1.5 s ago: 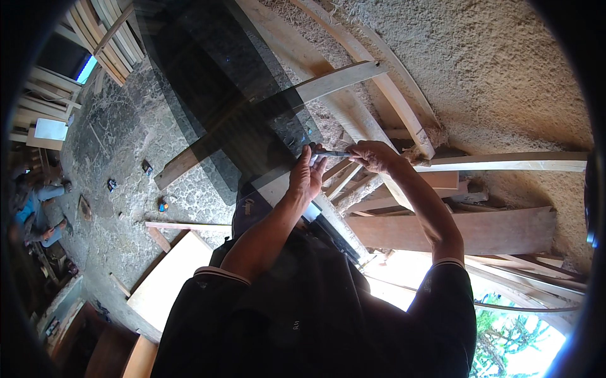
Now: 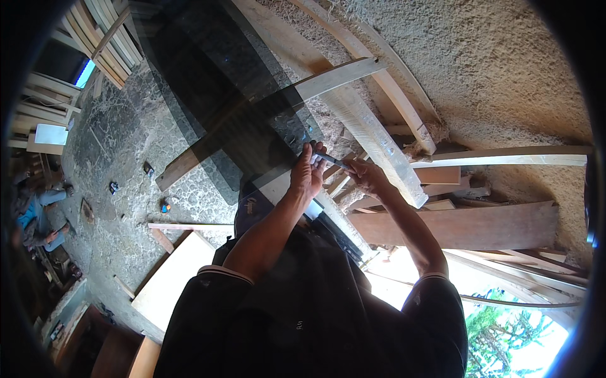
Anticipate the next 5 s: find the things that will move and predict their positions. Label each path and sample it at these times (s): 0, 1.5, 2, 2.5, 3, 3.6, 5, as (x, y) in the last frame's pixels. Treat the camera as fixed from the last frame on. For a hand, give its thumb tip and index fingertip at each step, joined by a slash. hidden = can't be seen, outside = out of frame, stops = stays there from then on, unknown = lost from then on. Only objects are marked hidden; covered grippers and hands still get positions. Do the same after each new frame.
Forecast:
slim metal hand tool: (336, 162) (349, 148) (343, 144) (341, 143) (342, 145) (345, 143) (348, 141)
right hand: (348, 173)/(344, 163) (361, 159)/(358, 151) (359, 154)/(352, 142) (358, 152)/(352, 144) (357, 153)/(351, 144) (360, 152)/(353, 143) (361, 152)/(357, 145)

